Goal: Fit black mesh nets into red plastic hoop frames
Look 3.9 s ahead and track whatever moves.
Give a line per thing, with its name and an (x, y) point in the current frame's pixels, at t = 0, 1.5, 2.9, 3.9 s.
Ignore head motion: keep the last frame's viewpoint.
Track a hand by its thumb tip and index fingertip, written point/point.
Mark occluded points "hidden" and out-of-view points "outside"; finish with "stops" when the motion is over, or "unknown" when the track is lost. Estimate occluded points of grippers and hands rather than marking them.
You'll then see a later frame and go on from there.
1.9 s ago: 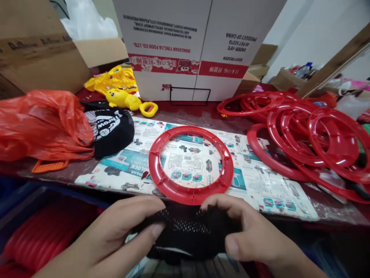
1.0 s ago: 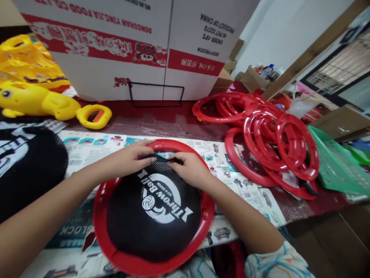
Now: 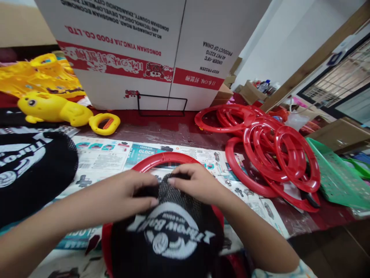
black mesh net with white logo: (166, 230) (160, 207) stops
red plastic hoop frame: (163, 224) (156, 215) stops
right hand: (168, 181)/(167, 184) (166, 163)/(159, 159) (167, 162)/(163, 160) (170, 156)/(171, 161)

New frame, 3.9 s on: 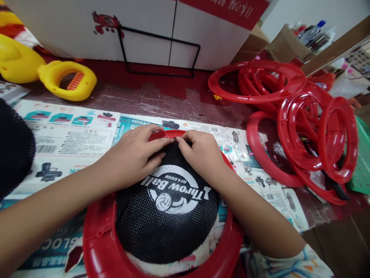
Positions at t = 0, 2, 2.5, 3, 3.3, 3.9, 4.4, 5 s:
red plastic hoop frame: (163, 216) hidden hidden (165, 231) (166, 227) (167, 216) (164, 219) (163, 216)
left hand: (163, 151)/(172, 139) (87, 268)/(84, 264) outside (120, 148)/(137, 146) (182, 131)/(179, 135) (179, 142)/(174, 146) (177, 139)/(171, 146) (179, 145)/(188, 148)

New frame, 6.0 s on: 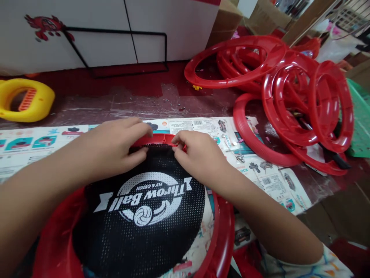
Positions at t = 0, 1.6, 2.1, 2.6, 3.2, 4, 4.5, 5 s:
black mesh net with white logo: (140, 214) (137, 220) (137, 218) (137, 218) (137, 218) (133, 223) (135, 220) (135, 219)
red plastic hoop frame: (136, 228) (133, 235) (136, 235) (135, 234) (135, 234) (131, 240) (131, 238) (132, 236)
right hand: (179, 147)/(173, 145) (162, 156)/(171, 154) (172, 149)/(171, 153) (173, 146)/(174, 151) (172, 148)/(176, 152) (174, 150)/(167, 147) (178, 150)/(171, 147) (180, 153)/(174, 150)

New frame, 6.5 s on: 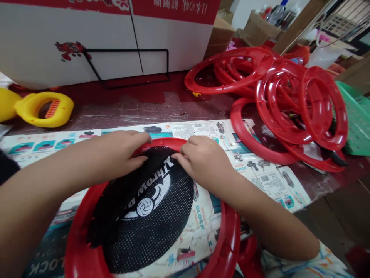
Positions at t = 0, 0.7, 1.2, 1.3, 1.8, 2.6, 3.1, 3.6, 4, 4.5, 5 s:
black mesh net with white logo: (143, 208) (143, 207) (144, 204) (144, 204) (144, 203) (148, 202) (146, 200) (146, 201) (137, 206) (142, 201) (145, 200)
red plastic hoop frame: (153, 222) (152, 221) (152, 219) (152, 219) (152, 218) (153, 218) (151, 216) (150, 216) (147, 217) (151, 215) (151, 214)
right hand: (175, 153)/(181, 156) (177, 152)/(172, 150) (178, 149)/(168, 149) (178, 149)/(170, 148) (180, 149)/(173, 147) (188, 147)/(181, 141) (189, 146)/(181, 138) (190, 147)/(186, 145) (170, 161)/(175, 162) (184, 147)/(182, 152) (183, 142)/(184, 148)

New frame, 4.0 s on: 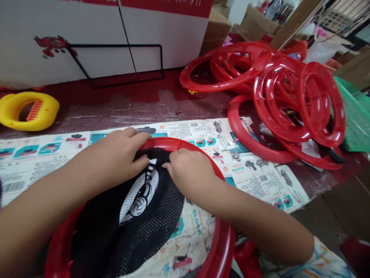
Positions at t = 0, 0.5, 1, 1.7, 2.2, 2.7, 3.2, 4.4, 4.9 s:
black mesh net with white logo: (130, 212) (135, 207) (138, 206) (138, 206) (137, 207) (131, 209) (137, 207) stops
left hand: (147, 152)/(152, 142) (161, 150)/(167, 143) (161, 149)/(172, 144) (160, 149)/(170, 145) (160, 150)/(170, 145) (147, 149)/(152, 137) (161, 151)/(165, 145) stops
right hand: (166, 164)/(171, 164) (180, 148)/(177, 154) (179, 143)/(179, 150) (178, 142)/(178, 149) (179, 142)/(179, 150) (169, 164)/(179, 169) (179, 146)/(173, 146) stops

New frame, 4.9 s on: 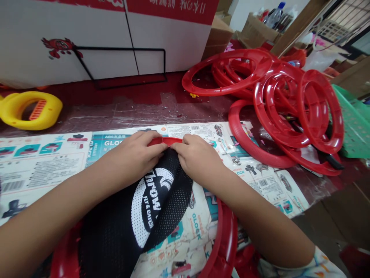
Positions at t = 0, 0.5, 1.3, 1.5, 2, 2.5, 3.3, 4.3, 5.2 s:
black mesh net with white logo: (136, 210) (137, 211) (136, 213) (136, 213) (136, 213) (132, 215) (132, 220) (133, 222) (135, 219)
left hand: (160, 152)/(168, 147) (159, 152)/(167, 146) (162, 153)/(169, 148) (163, 152)/(172, 148) (161, 151)/(173, 146) (157, 150)/(164, 148) (161, 150)/(164, 151) (158, 145)/(151, 153) (166, 157)/(175, 150)
right hand: (180, 149)/(174, 149) (179, 149)/(174, 146) (185, 148)/(176, 153) (185, 146)/(176, 151) (183, 145)/(175, 150) (185, 152)/(183, 155) (170, 159)/(166, 152) (172, 152)/(165, 154) (183, 148)/(178, 136)

